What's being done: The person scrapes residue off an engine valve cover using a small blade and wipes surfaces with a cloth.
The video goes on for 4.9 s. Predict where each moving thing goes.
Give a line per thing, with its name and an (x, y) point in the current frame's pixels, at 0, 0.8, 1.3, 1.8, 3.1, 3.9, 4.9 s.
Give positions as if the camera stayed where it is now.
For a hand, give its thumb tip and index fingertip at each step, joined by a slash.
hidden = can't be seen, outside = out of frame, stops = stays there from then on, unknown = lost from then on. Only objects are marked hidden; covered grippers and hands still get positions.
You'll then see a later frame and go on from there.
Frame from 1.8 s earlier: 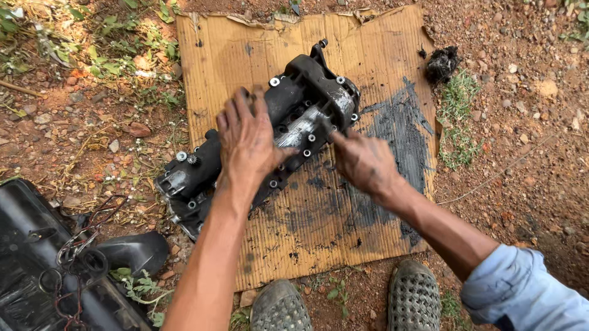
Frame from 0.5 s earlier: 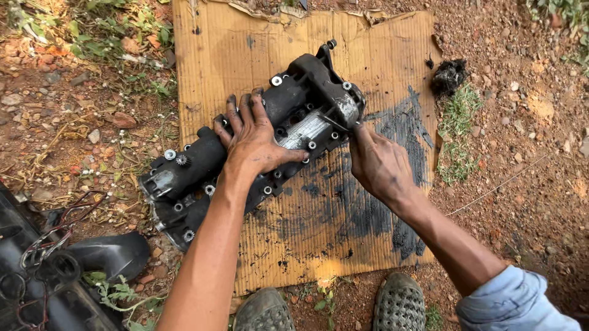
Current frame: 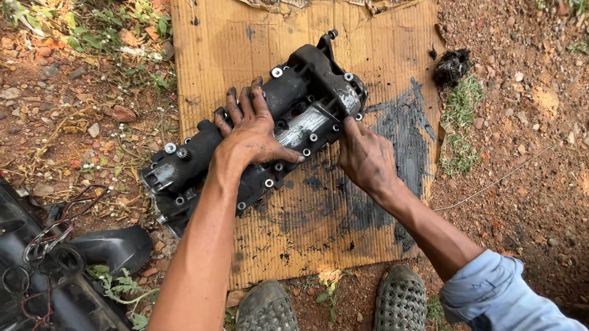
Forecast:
small scraping blade: (341, 106) (314, 127) (318, 126) (315, 136) (314, 129) (287, 149) (296, 144)
left hand: (303, 164)/(252, 85) (284, 128)/(296, 110) (274, 119)/(269, 76) (272, 115)/(260, 70) (267, 99)/(248, 86) (264, 154)/(224, 89) (281, 184)/(231, 100)
right hand: (341, 136)/(345, 144) (325, 131)/(329, 136) (333, 129)/(335, 136) (318, 155)/(319, 168) (317, 152)/(316, 161) (309, 163)/(309, 178) (309, 154)/(328, 156)

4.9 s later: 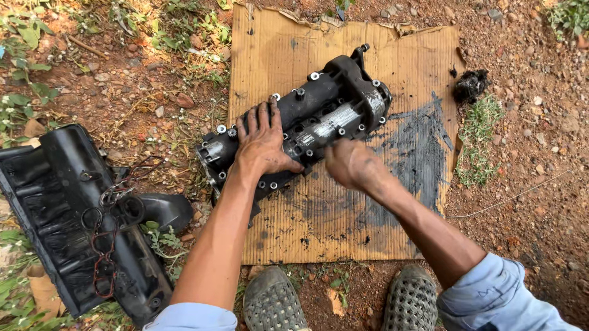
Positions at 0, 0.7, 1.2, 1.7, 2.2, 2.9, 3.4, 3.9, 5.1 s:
small scraping blade: (320, 143) (313, 143) (332, 120) (323, 114) (310, 129) (318, 131) (323, 128) (322, 147) (315, 158)
right hand: (331, 151)/(347, 156) (323, 148)/(329, 168) (351, 137)/(341, 130) (338, 125)/(324, 118) (325, 145)/(314, 135) (330, 154)/(323, 144) (333, 153)/(325, 128) (327, 164)/(320, 152) (324, 176)/(315, 152)

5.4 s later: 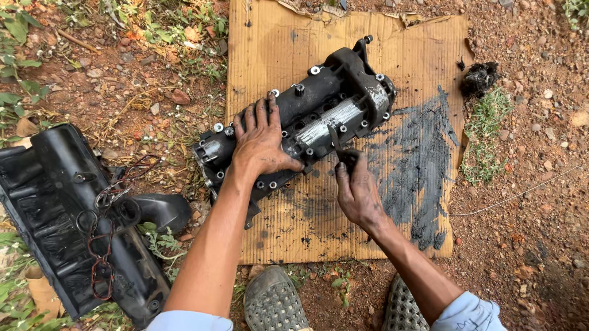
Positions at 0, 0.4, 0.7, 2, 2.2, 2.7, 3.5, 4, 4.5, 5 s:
black engine valve cover: (294, 126) (297, 127) (298, 126) (300, 127) (300, 128) (296, 130) (300, 132) (302, 132) (293, 126) (300, 110)
small scraping blade: (335, 140) (332, 148) (337, 129) (313, 141) (318, 144) (326, 132) (315, 148) (315, 125) (312, 128) (324, 116)
left hand: (302, 172)/(267, 96) (304, 173)/(270, 95) (305, 173)/(270, 96) (303, 172)/(270, 95) (301, 173)/(270, 97) (300, 173)/(268, 96) (316, 179)/(278, 106) (311, 190)/(284, 115) (286, 144)/(281, 110) (303, 121)/(281, 82)
right hand: (344, 164)/(344, 155) (343, 163)/(339, 169) (345, 154)/(343, 166) (328, 152)/(332, 166) (328, 153)/(336, 158) (334, 165)/(330, 142) (334, 169)/(324, 144) (325, 155)/(319, 136) (326, 155)/(319, 135) (344, 137)/(336, 123)

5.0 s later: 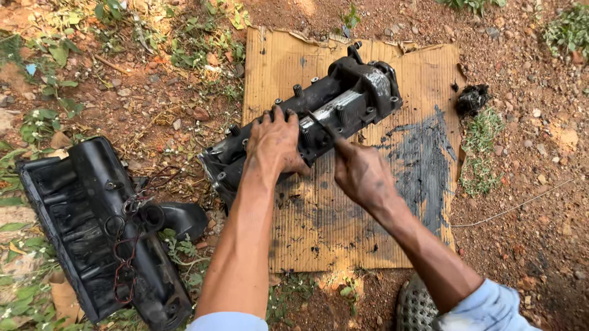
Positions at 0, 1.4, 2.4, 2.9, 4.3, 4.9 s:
black engine valve cover: (302, 127) (298, 121) (296, 115) (295, 114) (295, 110) (288, 104)
small scraping blade: (324, 128) (315, 114) (326, 105) (328, 95) (319, 102) (326, 84)
left hand: (305, 136)/(284, 102) (302, 166)/(280, 129) (300, 165)/(280, 126) (300, 164)/(279, 126) (296, 158)/(276, 121) (296, 147)/(273, 108)
right hand: (342, 146)/(335, 135) (340, 131)/(327, 116) (350, 124)/(330, 111) (349, 122)/(335, 106) (342, 127)/(330, 104) (345, 115)/(331, 93)

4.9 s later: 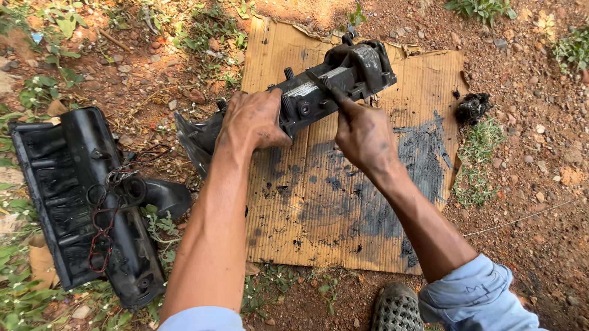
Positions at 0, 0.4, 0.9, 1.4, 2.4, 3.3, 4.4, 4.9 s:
small scraping blade: (324, 86) (318, 87) (317, 86) (318, 78) (331, 88) (338, 89) (331, 87) (326, 92)
left hand: (291, 146)/(273, 107) (298, 130)/(264, 95) (294, 137)/(266, 97) stops
right hand: (339, 118)/(328, 95) (341, 102)/(323, 90) (340, 98)/(330, 101) (338, 90)/(324, 86) (339, 115)/(327, 94) (358, 109)/(358, 103) (340, 108)/(334, 78) (341, 111)/(330, 79)

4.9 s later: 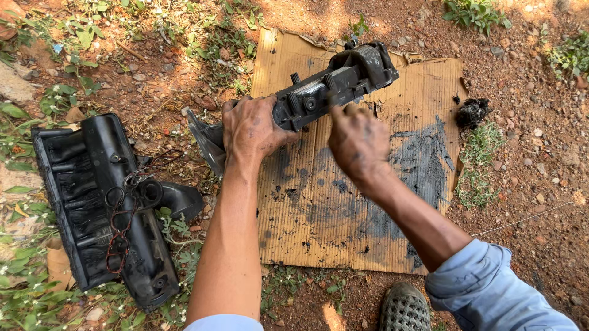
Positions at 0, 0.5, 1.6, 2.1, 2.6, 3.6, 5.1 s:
black engine valve cover: (294, 106) (292, 106) (305, 133) (298, 136) (302, 140) (300, 164) (301, 154)
small scraping blade: (330, 97) (320, 101) (373, 93) (373, 123) (365, 128) (369, 148) (362, 150)
left hand: (299, 143)/(273, 104) (298, 143)/(272, 104) (303, 177)/(295, 134) (282, 163)/(286, 132) (297, 137)/(266, 112) (297, 174)/(275, 134) (311, 173)/(297, 131)
right hand: (345, 115)/(334, 84) (343, 112)/(326, 86) (385, 111)/(377, 91) (372, 148)/(371, 147) (383, 131)/(387, 136) (387, 154)/(375, 150) (376, 161)/(369, 163)

